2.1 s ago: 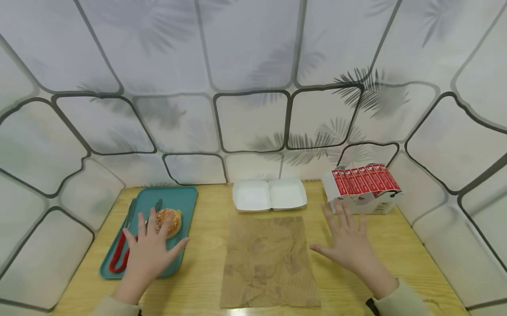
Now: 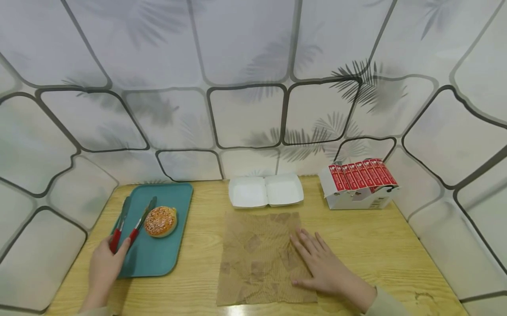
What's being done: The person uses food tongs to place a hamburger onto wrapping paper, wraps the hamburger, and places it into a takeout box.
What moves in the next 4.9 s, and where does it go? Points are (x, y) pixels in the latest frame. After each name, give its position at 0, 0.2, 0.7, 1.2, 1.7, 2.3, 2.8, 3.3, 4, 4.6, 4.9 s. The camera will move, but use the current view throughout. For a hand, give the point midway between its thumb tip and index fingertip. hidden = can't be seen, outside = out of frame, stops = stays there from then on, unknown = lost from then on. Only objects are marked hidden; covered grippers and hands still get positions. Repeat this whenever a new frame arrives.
red-handled metal tongs: (126, 232) (127, 232) (127, 232) (128, 231) (127, 231) (122, 234) (118, 237) (122, 243) (126, 255) (131, 265) (133, 265)
left hand: (119, 236) (122, 239) (123, 242) (121, 243) (122, 242) (116, 247) (110, 250) (112, 258) (114, 275) (120, 284) (124, 281)

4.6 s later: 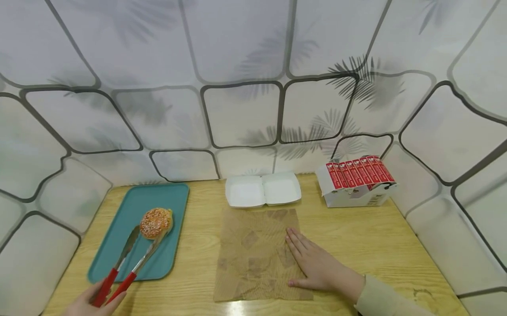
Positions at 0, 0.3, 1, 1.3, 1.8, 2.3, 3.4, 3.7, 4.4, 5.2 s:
red-handled metal tongs: (124, 271) (127, 270) (132, 265) (133, 265) (133, 263) (142, 261) (181, 258) (190, 259) (213, 264) (224, 271)
sesame-bun hamburger: (157, 223) (156, 224) (157, 222) (157, 222) (158, 221) (168, 220) (211, 221) (222, 223) (247, 232) (259, 240)
left hand: (115, 289) (119, 285) (124, 281) (122, 282) (122, 281) (132, 277) (173, 271) (182, 271) (204, 274) (216, 280)

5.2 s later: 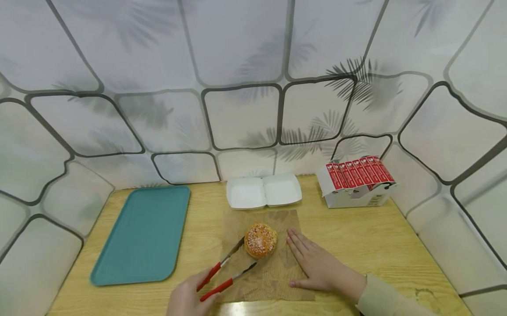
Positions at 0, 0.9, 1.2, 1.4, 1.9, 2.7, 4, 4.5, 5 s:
red-handled metal tongs: (226, 272) (227, 273) (226, 271) (225, 267) (220, 257) (198, 244) (160, 235) (149, 236) (144, 240)
left hand: (218, 281) (218, 281) (217, 279) (216, 276) (210, 266) (189, 254) (154, 245) (144, 248) (138, 251)

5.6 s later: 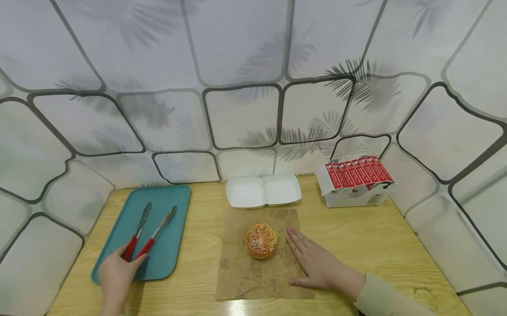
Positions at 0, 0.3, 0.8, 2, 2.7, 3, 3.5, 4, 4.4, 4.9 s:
left hand: (137, 250) (136, 250) (132, 242) (194, 225) (214, 221) (219, 219) (225, 216) (230, 217) (231, 216) (235, 216)

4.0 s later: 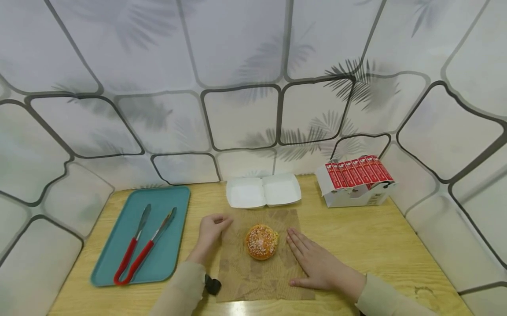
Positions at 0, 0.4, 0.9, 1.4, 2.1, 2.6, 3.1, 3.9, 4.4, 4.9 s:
left hand: (230, 218) (231, 217) (235, 217) (250, 222) (260, 235) (265, 249) (264, 252) unknown

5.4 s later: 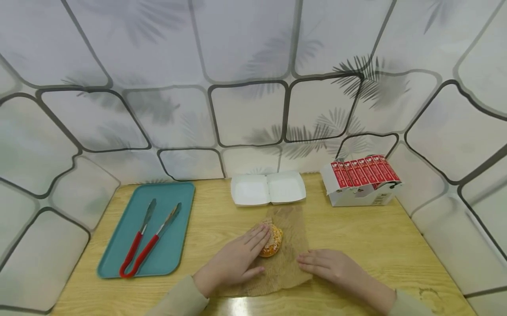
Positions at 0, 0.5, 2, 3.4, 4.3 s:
brown wrapping paper: (272, 257) (269, 256) (267, 247) stops
left hand: (268, 250) (268, 248) (265, 236) (267, 253) (266, 252)
right hand: (305, 266) (290, 251) (271, 221) (265, 221) (263, 220)

